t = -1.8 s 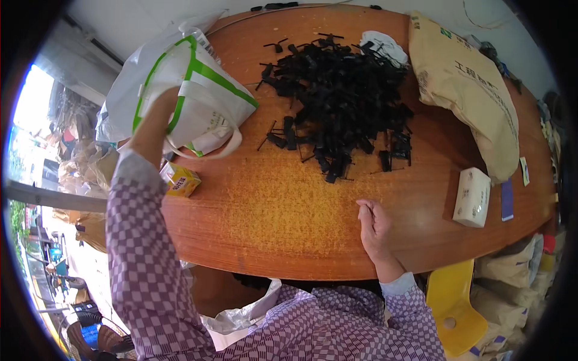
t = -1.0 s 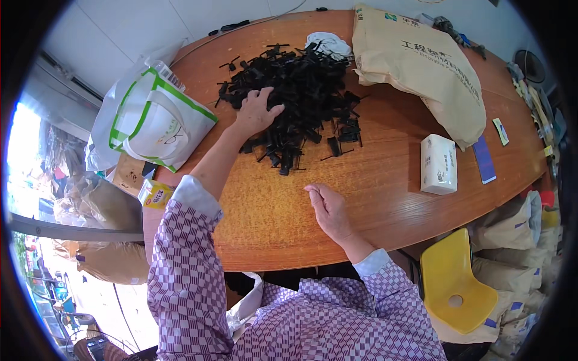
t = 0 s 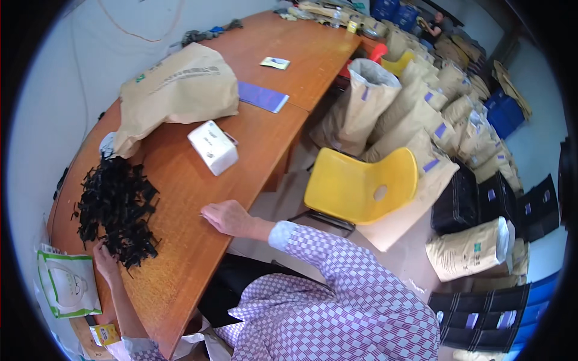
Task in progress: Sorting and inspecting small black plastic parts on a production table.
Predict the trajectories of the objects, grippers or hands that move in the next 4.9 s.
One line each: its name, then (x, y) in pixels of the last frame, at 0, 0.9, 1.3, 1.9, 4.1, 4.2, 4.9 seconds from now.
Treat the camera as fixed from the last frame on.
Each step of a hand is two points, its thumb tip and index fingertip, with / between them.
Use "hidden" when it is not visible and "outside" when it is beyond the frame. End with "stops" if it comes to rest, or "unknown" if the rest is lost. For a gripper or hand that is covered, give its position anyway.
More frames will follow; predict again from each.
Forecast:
small black plastic part: hidden (94, 264) (106, 263) (171, 304) (207, 308) (207, 309) (212, 311)
thin metal trimming blade: (202, 215) (191, 218) (196, 217) hidden (207, 305) (209, 306) hidden
left hand: (104, 245)/(105, 242) (88, 261)/(89, 256) (96, 258)/(96, 251) (160, 301)/(161, 294) (203, 313)/(197, 301) (205, 313)/(198, 301) (222, 319)/(199, 304)
right hand: (205, 218)/(208, 215) (196, 221)/(202, 219) (200, 219)/(206, 218) (192, 322)/(183, 311) (212, 322)/(215, 318) (212, 322)/(215, 319) (218, 315)/(218, 305)

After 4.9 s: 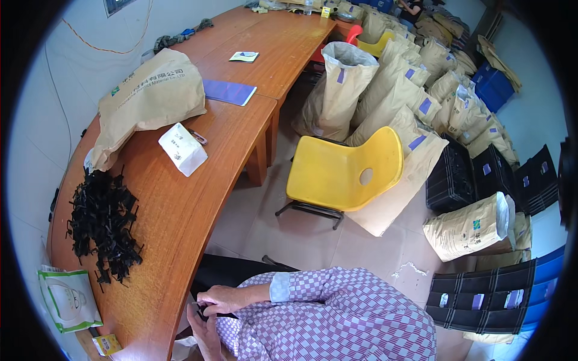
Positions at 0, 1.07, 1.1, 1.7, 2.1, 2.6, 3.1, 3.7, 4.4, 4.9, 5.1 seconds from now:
small black plastic part: (201, 310) (215, 317) (220, 309) (236, 298) (233, 297) (209, 311) (208, 324) (208, 328) (219, 337) (225, 331) (222, 332)
thin metal trimming blade: hidden hidden hidden hidden hidden (213, 310) (212, 324) (209, 328) (211, 328) (220, 324) (224, 329)
left hand: (212, 318)/(189, 304) (216, 322)/(209, 312) (220, 317)/(214, 305) (235, 302)/(233, 290) (231, 302)/(230, 290) (213, 316)/(202, 306) (215, 328)/(200, 322) (214, 331)/(200, 326) (216, 343)/(207, 328) (234, 331)/(218, 324) (230, 333)/(217, 329)
right hand: (206, 314)/(205, 304) (235, 248)/(227, 247) (261, 215)/(255, 214) (316, 177)/(310, 182) (293, 196)/(289, 202) (213, 306)/(205, 305) (215, 324)/(207, 323) (213, 328)/(205, 327) (217, 330)/(217, 333) (225, 329)/(231, 329) (226, 327)/(232, 330)

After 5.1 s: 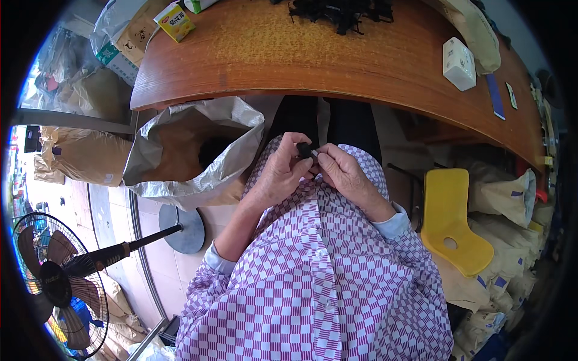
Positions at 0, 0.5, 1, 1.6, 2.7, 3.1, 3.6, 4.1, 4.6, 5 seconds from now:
small black plastic part: (304, 151) (303, 147) (237, 125) hidden hidden hidden hidden hidden hidden hidden
small black plastic part: hidden (342, 23) (342, 23) (337, 25) (323, 73) (325, 74) (333, 59) (330, 71) (330, 77) (327, 77)
thin metal trimming blade: (314, 153) (310, 149) (336, 94) (364, 31) (331, 75) (332, 72) (363, 67) (343, 76) (337, 78) (334, 75)
left hand: (308, 161)/(308, 143) (307, 154)/(305, 141) (244, 129)/(240, 120) (325, 50)/(307, 33) (332, 84)/(326, 68) (328, 83)/(324, 65) (332, 55)/(331, 47) (339, 83)/(334, 67) (334, 89)/(331, 73) (333, 82)/(331, 68)
right hand: (321, 155)/(314, 163) (315, 152)/(312, 156) (325, 87)/(324, 80) (355, 33)/(351, 35) (336, 76)/(332, 78) (336, 73)/(329, 74) (357, 72)/(348, 71) (350, 76)/(343, 76) (340, 82)/(336, 81) (337, 79)/(334, 81)

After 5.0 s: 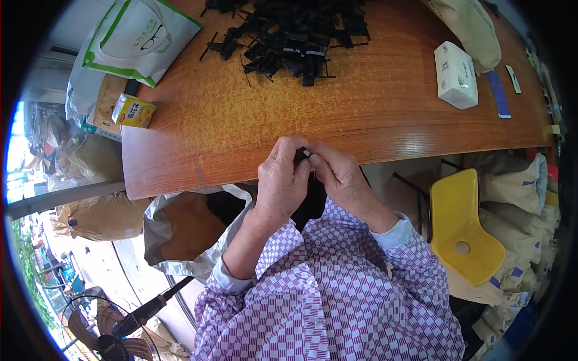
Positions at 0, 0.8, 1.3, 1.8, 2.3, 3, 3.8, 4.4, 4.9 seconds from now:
small black plastic part: (301, 156) (297, 149) (303, 151) (323, 163) (311, 147) (298, 145) hidden hidden hidden
small black plastic part: hidden hidden hidden hidden hidden hidden (321, 77) (309, 129) (307, 142)
thin metal trimming blade: (307, 153) (313, 149) (338, 147) (335, 140) (317, 152) (300, 146) (332, 76) (330, 140) (319, 146)
left hand: (309, 158)/(303, 144) (304, 153)/(300, 135) (293, 150)/(297, 132) (317, 168)/(320, 150) (310, 161)/(309, 133) (296, 156)/(297, 134) (237, 186)/(221, 153) (320, 138)/(308, 115) (319, 149)/(308, 132)
right hand: (311, 160)/(308, 158) (321, 153)/(312, 147) (332, 170)/(319, 138) (326, 163)/(316, 149) (326, 152)/(309, 143) (306, 149)/(293, 136) (331, 86)/(330, 82) (327, 148)/(320, 137) (324, 147)/(319, 143)

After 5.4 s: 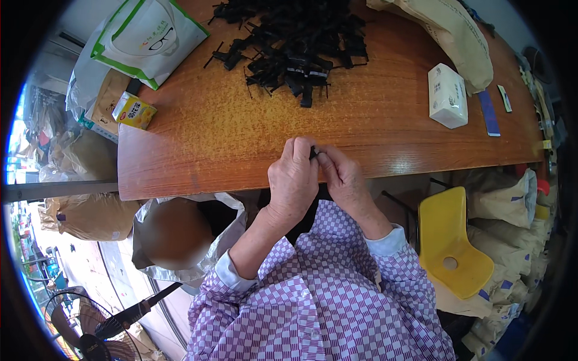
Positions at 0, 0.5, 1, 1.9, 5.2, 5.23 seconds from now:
small black plastic part: (313, 152) (308, 148) (326, 172) (315, 159) hidden hidden
thin metal trimming blade: (317, 153) (347, 149) (344, 154) (315, 162) (289, 129) (290, 130)
left hand: (311, 158)/(309, 143) (307, 148)/(309, 128) (324, 173)/(333, 150) (310, 168)/(315, 140) (285, 143)/(274, 134) (287, 145)/(275, 135)
right hand: (319, 157)/(315, 152) (338, 157)/(331, 149) (334, 170)/(327, 160) (319, 166)/(309, 148) (291, 130)/(285, 120) (291, 131)/(284, 123)

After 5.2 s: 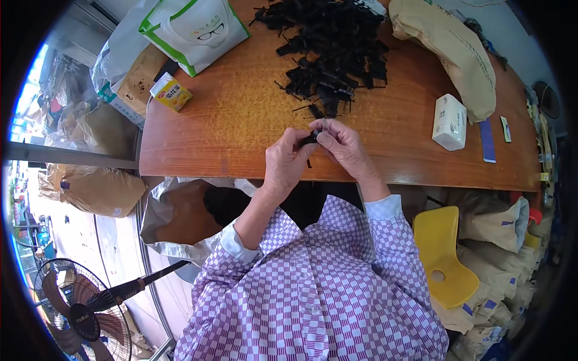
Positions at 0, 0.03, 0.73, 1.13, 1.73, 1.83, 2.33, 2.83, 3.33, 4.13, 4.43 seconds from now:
small black plastic part: (308, 140) (309, 139) (319, 162) (313, 157) (312, 153) (313, 156) (323, 169) (323, 167) (318, 158) (312, 158) (282, 155)
thin metal trimming blade: (318, 132) (318, 133) (327, 144) (319, 157) (316, 153) (317, 156) (333, 153) (335, 157) (321, 162) (313, 160) (331, 126)
left hand: (311, 143)/(303, 134) (313, 145)/(304, 135) (320, 174)/(321, 142) (316, 167)/(314, 146) (312, 159)/(312, 144) (312, 160)/(313, 145) (313, 165)/(328, 146) (321, 174)/(328, 153) (316, 167)/(320, 146) (307, 165)/(313, 144) (279, 149)/(285, 142)
right hand: (320, 132)/(315, 123) (320, 133)/(314, 126) (324, 149)/(320, 156) (325, 159)/(318, 163) (318, 158)/(311, 156) (319, 159)/(312, 156) (335, 163)/(319, 151) (330, 165)/(324, 158) (326, 163)/(316, 153) (318, 158)/(312, 148) (322, 135)/(337, 129)

